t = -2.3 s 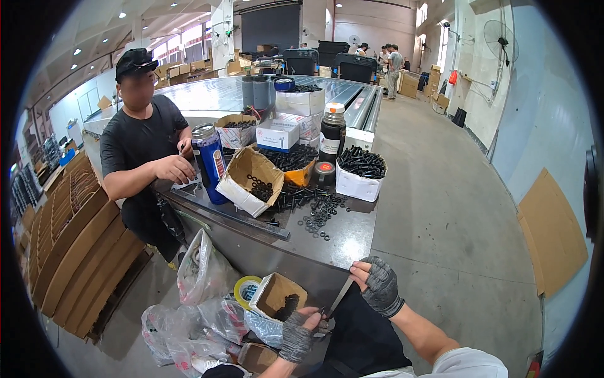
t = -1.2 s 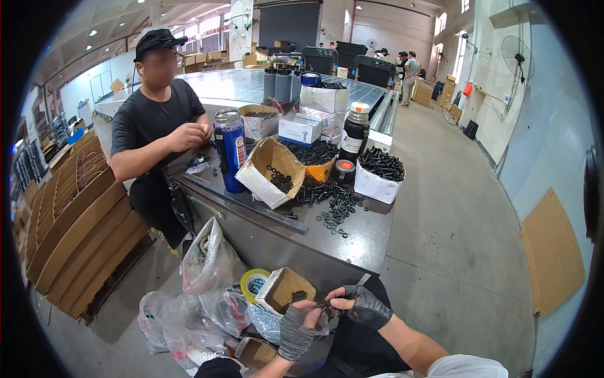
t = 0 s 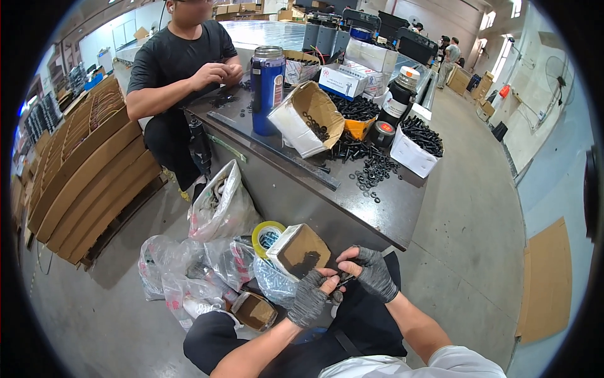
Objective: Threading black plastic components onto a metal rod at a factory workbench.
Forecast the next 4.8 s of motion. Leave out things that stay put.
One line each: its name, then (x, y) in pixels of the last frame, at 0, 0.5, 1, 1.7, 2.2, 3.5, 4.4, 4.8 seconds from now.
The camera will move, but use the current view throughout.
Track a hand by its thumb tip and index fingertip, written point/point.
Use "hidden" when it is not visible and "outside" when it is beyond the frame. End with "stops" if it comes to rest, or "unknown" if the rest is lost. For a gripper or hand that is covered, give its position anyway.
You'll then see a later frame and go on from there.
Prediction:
right hand: (341, 267)/(339, 261) (376, 202)/(375, 194) (368, 206)/(360, 200) (370, 240)/(375, 220) (376, 234)/(378, 226) (352, 267)/(347, 265) (345, 267)/(343, 264) (349, 275)/(346, 268)

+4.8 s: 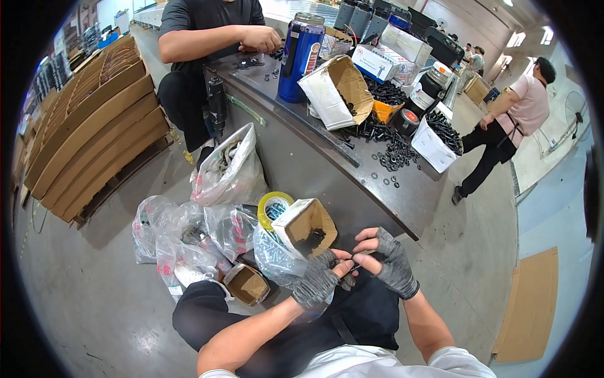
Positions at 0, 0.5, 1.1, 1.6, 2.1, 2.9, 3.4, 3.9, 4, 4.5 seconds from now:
black bolts with washers: (352, 266) (339, 272) (347, 257) (347, 256) (351, 258) (349, 258) (349, 257) (353, 268) (349, 270) (312, 241)
left hand: (349, 262)/(350, 259) (349, 273)/(352, 266) (342, 258)/(341, 252) (340, 255)/(338, 249) (344, 261)/(343, 254) (343, 260)/(341, 256) (344, 261)/(342, 256) (353, 275)/(350, 257) (350, 277)/(350, 266) (321, 273)/(320, 271)
right hand: (359, 257)/(357, 249) (340, 273)/(339, 262) (370, 245)/(368, 242) (356, 253)/(353, 250) (360, 265)/(359, 245) (360, 249)/(362, 239) (356, 258)/(355, 250) (357, 267)/(356, 261) (355, 272)/(354, 266) (324, 244)/(319, 237)

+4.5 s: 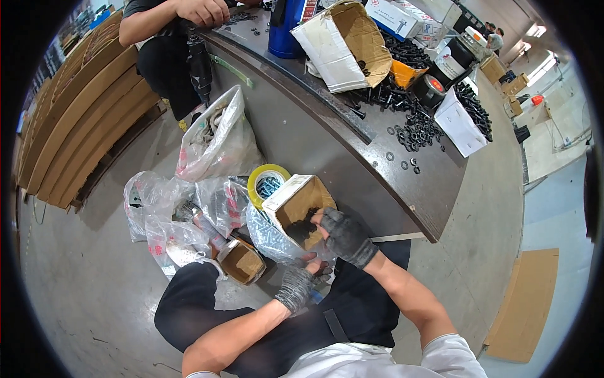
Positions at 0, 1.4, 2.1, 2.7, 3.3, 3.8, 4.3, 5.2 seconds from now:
handful of black bolts: hidden hidden hidden hidden hidden hidden (411, 103) (339, 247)
left hand: (319, 261)/(317, 256) (313, 250)/(315, 252) (318, 260)/(322, 259) (347, 278)/(349, 271) (350, 281)/(350, 272) (350, 281)/(350, 272) (344, 261)/(344, 246) (333, 250)/(336, 240)
right hand: (323, 229)/(317, 221) (304, 226)/(303, 218) (334, 262)/(324, 255) (383, 136)/(385, 125) (376, 106)/(385, 90) (374, 105)/(376, 97) (422, 115)/(417, 104) (418, 190)/(421, 173)

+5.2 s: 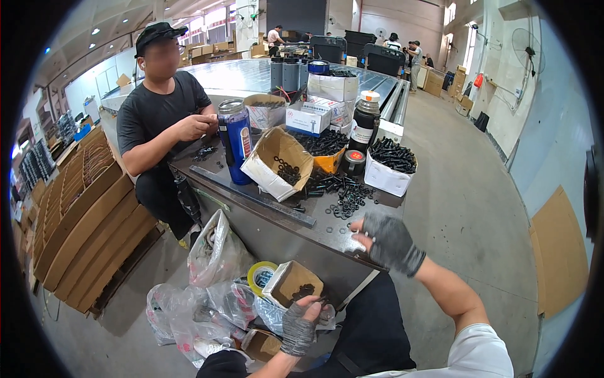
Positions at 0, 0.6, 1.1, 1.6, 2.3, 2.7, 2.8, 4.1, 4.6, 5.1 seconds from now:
right hand: (354, 242)/(353, 230) (355, 230)/(358, 226) (334, 285)/(333, 282) (322, 288)/(322, 282) (324, 290)/(322, 287) (352, 243)/(351, 231) (342, 246)/(343, 222) (336, 287)/(333, 286) (330, 294)/(328, 292) (331, 297)/(324, 291)

